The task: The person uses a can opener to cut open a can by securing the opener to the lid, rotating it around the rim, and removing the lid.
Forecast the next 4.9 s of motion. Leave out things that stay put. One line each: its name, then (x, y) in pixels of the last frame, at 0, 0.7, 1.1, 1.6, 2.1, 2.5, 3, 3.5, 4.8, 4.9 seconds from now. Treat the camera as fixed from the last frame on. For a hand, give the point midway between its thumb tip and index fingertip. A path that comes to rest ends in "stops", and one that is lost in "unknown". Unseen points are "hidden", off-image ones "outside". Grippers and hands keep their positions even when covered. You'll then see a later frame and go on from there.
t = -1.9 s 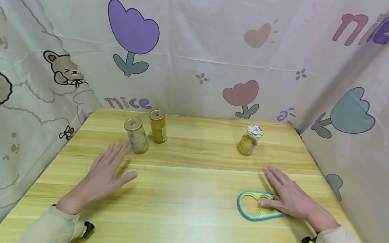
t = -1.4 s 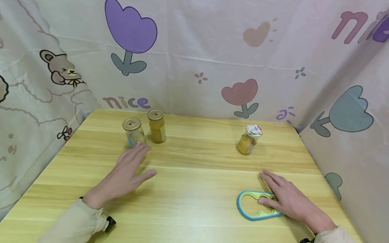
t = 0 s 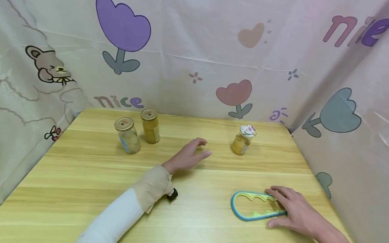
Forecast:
small glass jar of yellow fruit: (242, 142) (242, 142) (242, 142) (243, 140) (243, 140) (242, 144) (241, 148) (238, 153) (234, 162) (234, 162)
white printed jar lid: (248, 130) (248, 130) (248, 130) (248, 130) (248, 132) (247, 134) (246, 139) (243, 144) (241, 152) (241, 152)
blue and yellow-green jar opener: (260, 206) (260, 206) (260, 206) (260, 206) (260, 205) (263, 206) (263, 205) (262, 187) (258, 161) (258, 161)
left hand: (205, 147) (226, 144) (234, 136) (242, 133) (243, 133) (243, 138) (243, 144) (241, 150) (241, 162) (240, 162)
right hand: (264, 209) (272, 209) (272, 208) (272, 207) (272, 209) (275, 215) (279, 212) (268, 195) (262, 169) (261, 170)

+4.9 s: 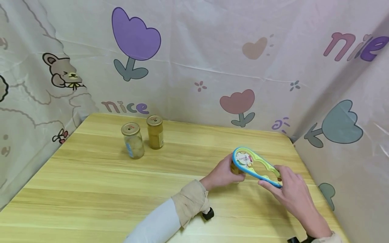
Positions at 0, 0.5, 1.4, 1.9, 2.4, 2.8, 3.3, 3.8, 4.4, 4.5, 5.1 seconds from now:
small glass jar of yellow fruit: (237, 169) (237, 169) (236, 170) (237, 170) (236, 172) (236, 173) (236, 174) (236, 175) (236, 179) stops
white printed jar lid: (244, 159) (244, 159) (243, 159) (243, 160) (243, 162) (243, 164) (243, 164) (243, 164) (243, 168) stops
blue and yellow-green jar opener: (261, 168) (260, 169) (259, 168) (259, 169) (259, 173) (259, 175) (259, 174) (259, 174) (260, 177) stops
left hand: (243, 169) (243, 169) (243, 169) (243, 169) (244, 171) (245, 172) (245, 173) (245, 174) (246, 180) (245, 181) (245, 184)
right hand: (264, 177) (263, 178) (263, 177) (263, 179) (263, 185) (262, 187) (262, 186) (262, 186) (264, 189) stops

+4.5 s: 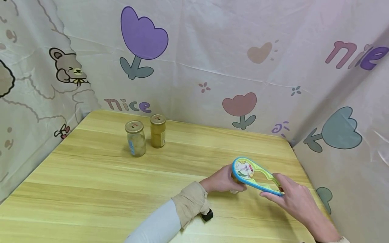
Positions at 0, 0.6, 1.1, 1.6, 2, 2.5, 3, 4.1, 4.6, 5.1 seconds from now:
small glass jar of yellow fruit: (238, 180) (237, 182) (237, 184) (237, 185) stops
white printed jar lid: (244, 169) (244, 171) (244, 174) (245, 175) stops
left hand: (246, 182) (246, 185) (245, 189) stops

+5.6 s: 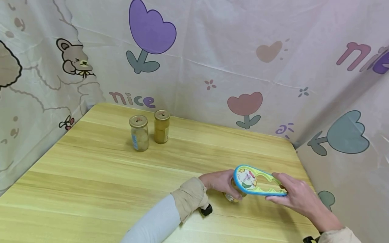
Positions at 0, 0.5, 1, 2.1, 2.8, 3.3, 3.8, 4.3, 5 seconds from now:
white printed jar lid: (246, 178) (246, 180) (246, 180) (247, 180) (247, 181) (247, 181) (247, 180) (248, 180) (254, 180)
blue and yellow-green jar opener: (264, 183) (263, 184) (264, 184) (266, 184) (266, 185) (267, 185) (268, 184) (268, 184) (275, 186)
right hand: (266, 191) (266, 192) (267, 192) (271, 193) (272, 194) (273, 193) (275, 193) (276, 193) (283, 197)

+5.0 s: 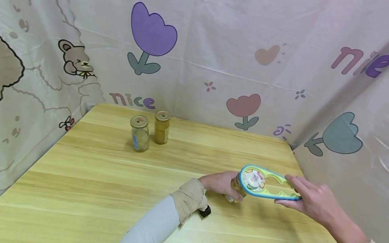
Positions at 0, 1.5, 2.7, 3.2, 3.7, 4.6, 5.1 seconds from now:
white printed jar lid: (253, 180) (245, 211) (245, 218) (240, 221) (239, 222) (239, 216) (239, 214)
blue and yellow-green jar opener: (273, 185) (259, 219) (262, 227) (258, 229) (257, 230) (256, 226) (255, 226)
right hand: (281, 195) (261, 230) (274, 241) (269, 239) (268, 240) (269, 237) (264, 235)

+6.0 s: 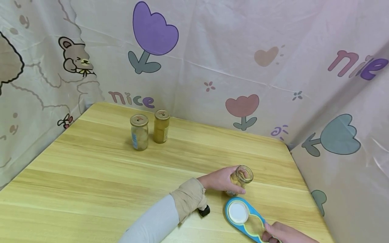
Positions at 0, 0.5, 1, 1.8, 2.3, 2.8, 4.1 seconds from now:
blue and yellow-green jar opener: (253, 224) (255, 226) (256, 223) (258, 218) (269, 203) (271, 193) (244, 191)
right hand: (266, 239) outside (270, 241) (269, 239) (273, 224) (274, 203) (243, 193)

